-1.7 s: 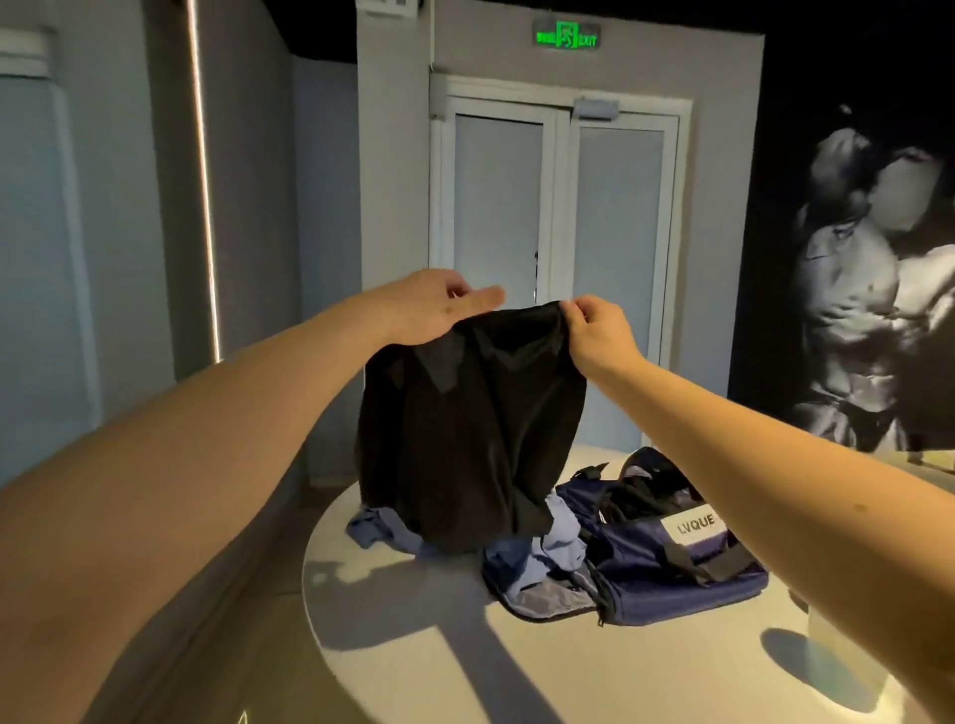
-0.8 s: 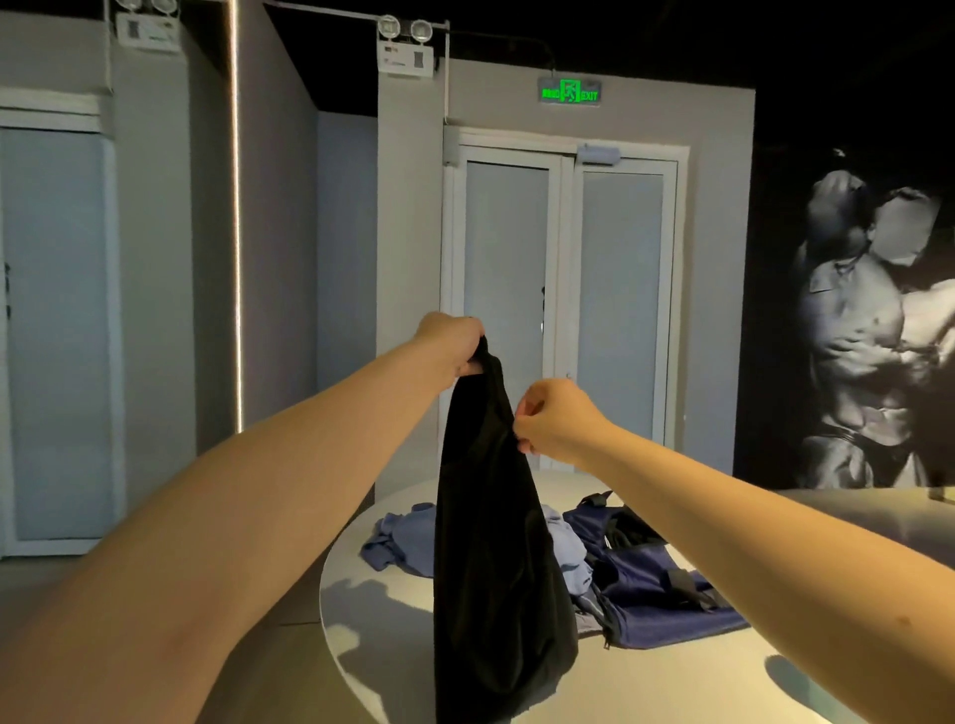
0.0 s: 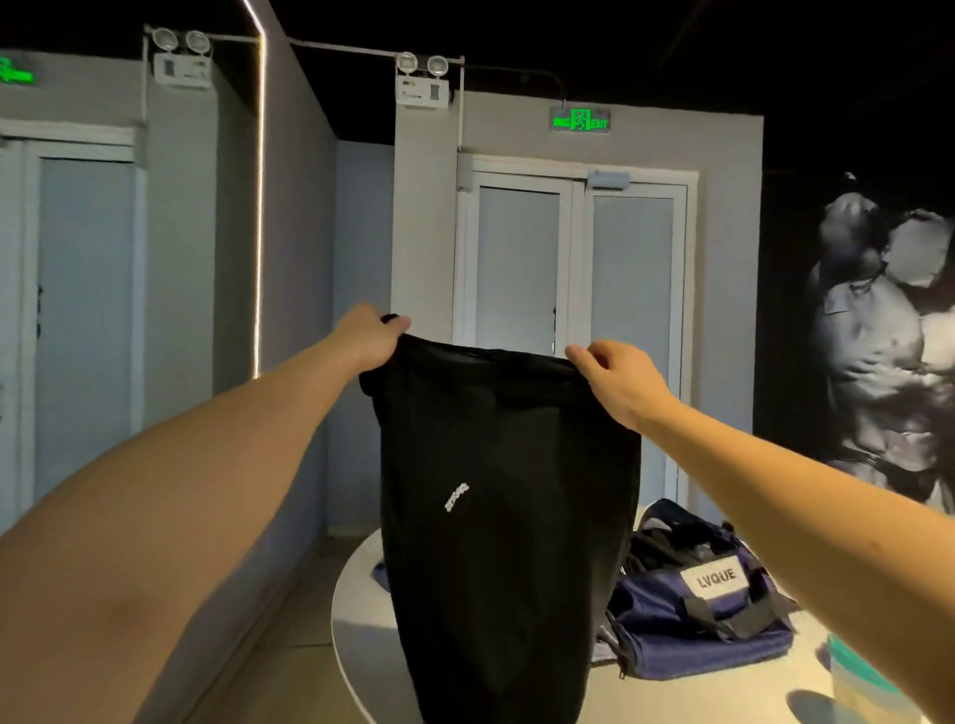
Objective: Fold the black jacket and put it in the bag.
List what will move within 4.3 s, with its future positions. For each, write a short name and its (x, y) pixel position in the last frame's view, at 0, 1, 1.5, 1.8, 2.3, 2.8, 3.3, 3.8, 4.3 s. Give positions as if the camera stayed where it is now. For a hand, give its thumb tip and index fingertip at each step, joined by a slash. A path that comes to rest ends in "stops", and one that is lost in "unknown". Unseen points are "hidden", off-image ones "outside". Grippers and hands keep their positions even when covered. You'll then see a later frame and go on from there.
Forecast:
black T-shirt: (504, 530) (518, 621) (504, 650) (517, 654) (509, 641) (505, 618) (485, 627) (503, 655) (502, 646)
left hand: (409, 318)/(388, 342) (484, 400)/(474, 416) (465, 413)/(440, 420) (502, 518)/(489, 496) (474, 461)/(478, 482) (460, 421)/(447, 443) (401, 402)/(393, 446) (482, 446)/(478, 461) (474, 488)/(477, 499)
right hand: (572, 347)/(576, 370) (518, 436)/(521, 440) (501, 464)/(502, 477) (510, 443)/(510, 467) (510, 473)/(510, 485) (516, 468)/(517, 480) (592, 436)/(590, 451) (495, 497)/(502, 479) (537, 492)/(524, 497)

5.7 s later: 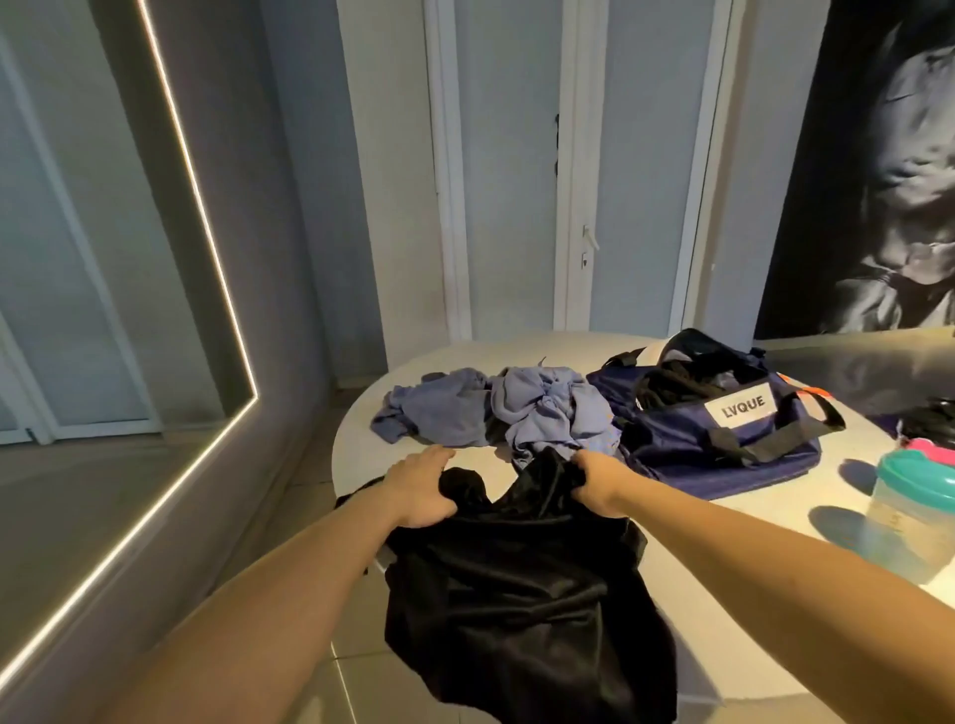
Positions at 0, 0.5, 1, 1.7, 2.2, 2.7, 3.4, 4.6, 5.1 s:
black T-shirt: (525, 597) (525, 602) (512, 552) (505, 505) (493, 377) (550, 358) (528, 460) (570, 475) (554, 471)
left hand: (449, 511)/(446, 456) (421, 504)/(424, 474) (397, 404)/(394, 403) (387, 263)/(387, 289) outside outside/(321, 32) (457, 335)/(447, 340) (609, 380)/(604, 395) unknown
right hand: (575, 493)/(574, 476) (569, 489)/(547, 481) (609, 398)/(609, 400) (632, 313)/(627, 333) outside outside (590, 326)/(607, 332) (623, 387)/(637, 399) (614, 371)/(612, 375)

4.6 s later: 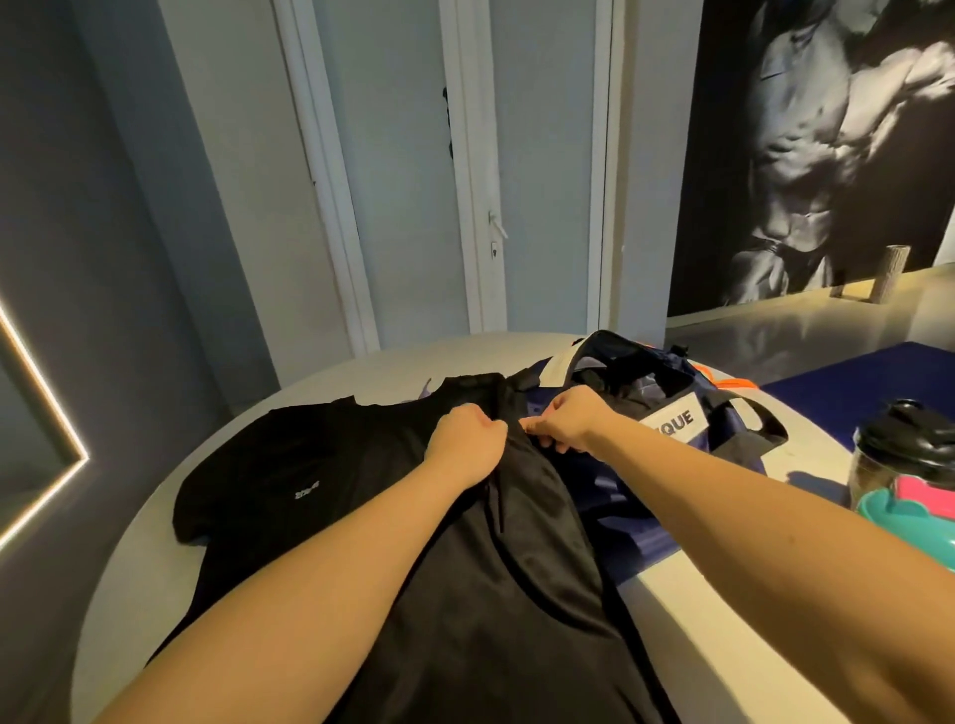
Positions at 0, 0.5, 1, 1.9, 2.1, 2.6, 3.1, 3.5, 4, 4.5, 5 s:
black T-shirt: (455, 567) (435, 560) (426, 554) (480, 551) (477, 548) (475, 534) (481, 539) (455, 547) (405, 584) (436, 556) (454, 557)
right hand: (521, 422)/(540, 437) (507, 402)/(505, 407) (507, 441)/(513, 451) (551, 376)/(554, 382) (547, 351)/(546, 361) (583, 341)/(587, 295) (614, 374)/(642, 371) (619, 399)/(638, 389) (556, 356)/(560, 368) (475, 318)/(471, 326) (516, 343)/(498, 312)

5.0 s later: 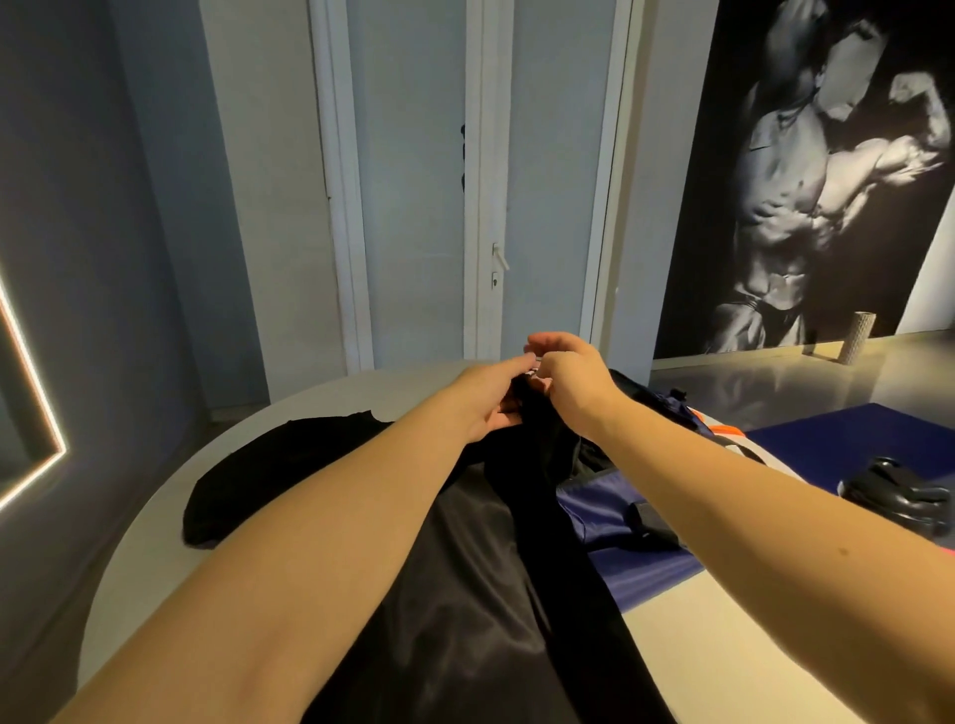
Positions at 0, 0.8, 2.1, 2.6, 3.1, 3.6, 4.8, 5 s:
black T-shirt: (470, 575) (464, 567) outside outside outside (336, 660) outside outside
left hand: (536, 358)/(541, 373) (510, 376)/(520, 357) outside outside outside (458, 620)/(431, 639) outside outside
right hand: (542, 376)/(526, 346) (548, 369)/(545, 386) outside outside outside outside outside outside

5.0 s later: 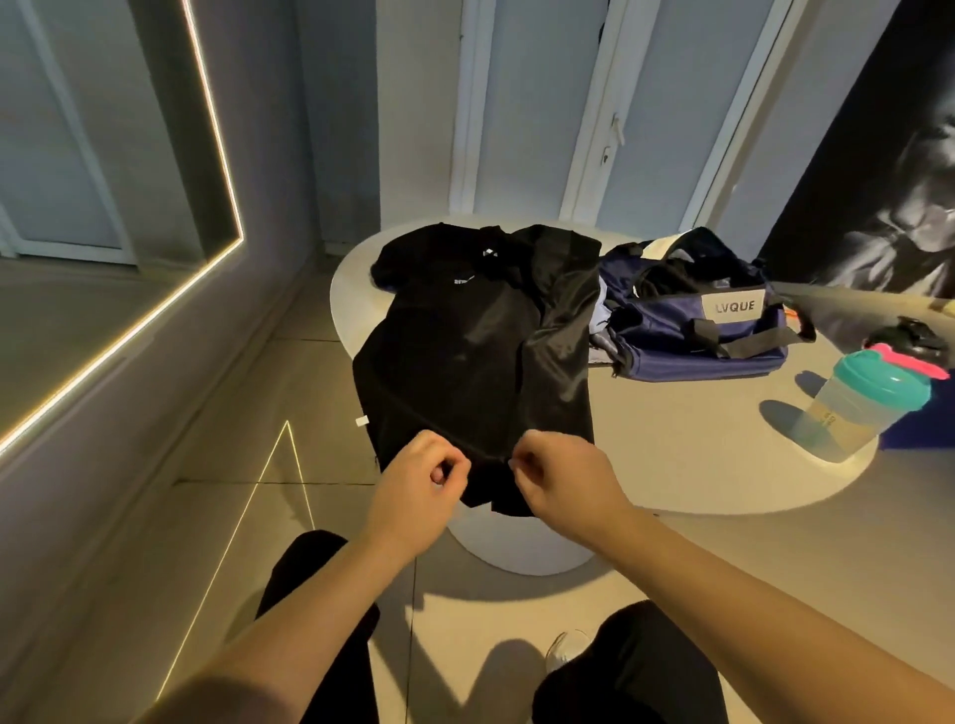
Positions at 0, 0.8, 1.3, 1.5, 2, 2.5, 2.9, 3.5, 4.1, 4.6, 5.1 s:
black T-shirt: (477, 363) (437, 334) (481, 378) (488, 364) (502, 374) (493, 346) (506, 321) (524, 330) (521, 330) (518, 354) (517, 361)
left hand: (466, 463)/(467, 469) (341, 457)/(337, 446) (433, 430)/(455, 409) (486, 476)/(503, 456) (431, 308)/(434, 307) (414, 256)/(407, 259) (508, 151)/(503, 164) (497, 219)/(493, 224) (498, 201)/(492, 205) (486, 258)/(490, 240) (414, 452)/(418, 441)
right hand: (511, 462)/(511, 464) (340, 364)/(361, 354) (461, 344)/(468, 342) (487, 384)/(503, 389) (481, 298)/(484, 300) (439, 264)/(434, 248) (502, 194)/(502, 185) (568, 239)/(570, 216) (557, 222)/(551, 234) (562, 247)/(552, 243) (567, 493)/(541, 477)

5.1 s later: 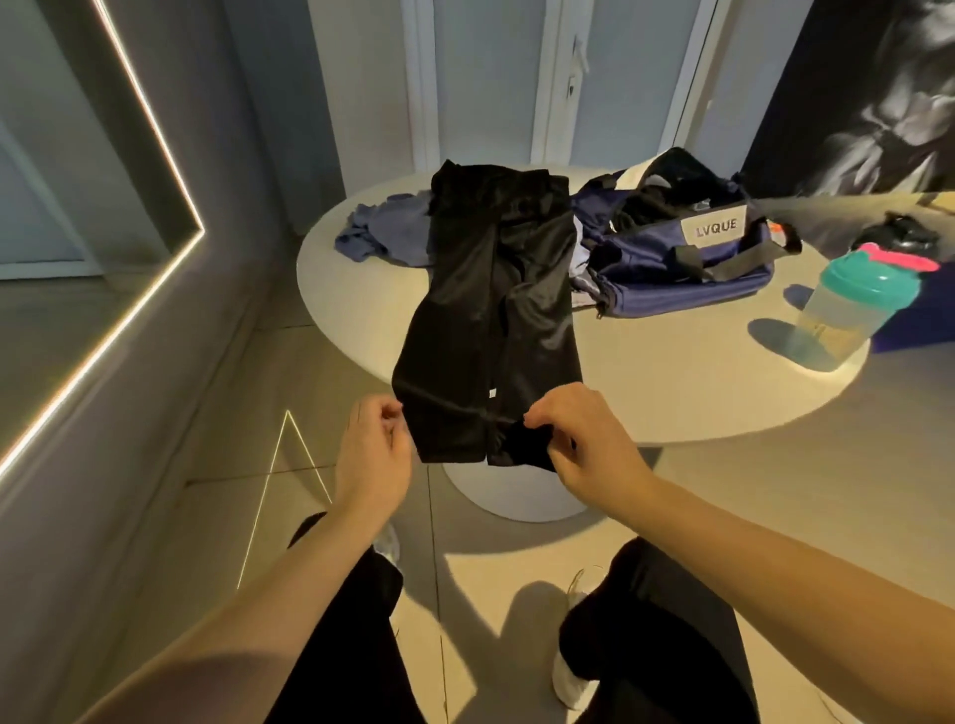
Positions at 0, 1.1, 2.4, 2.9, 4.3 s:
black T-shirt: (492, 313) (493, 317) (501, 299) (501, 319) (509, 344)
left hand: (401, 420)/(404, 409) (425, 443)/(423, 427) (443, 300)/(426, 305) (452, 209)/(432, 212) (449, 367)/(442, 381)
right hand: (559, 439)/(531, 426) (569, 453)/(555, 430) (551, 310)/(569, 303) (533, 193)/(566, 169) (581, 354)/(568, 355)

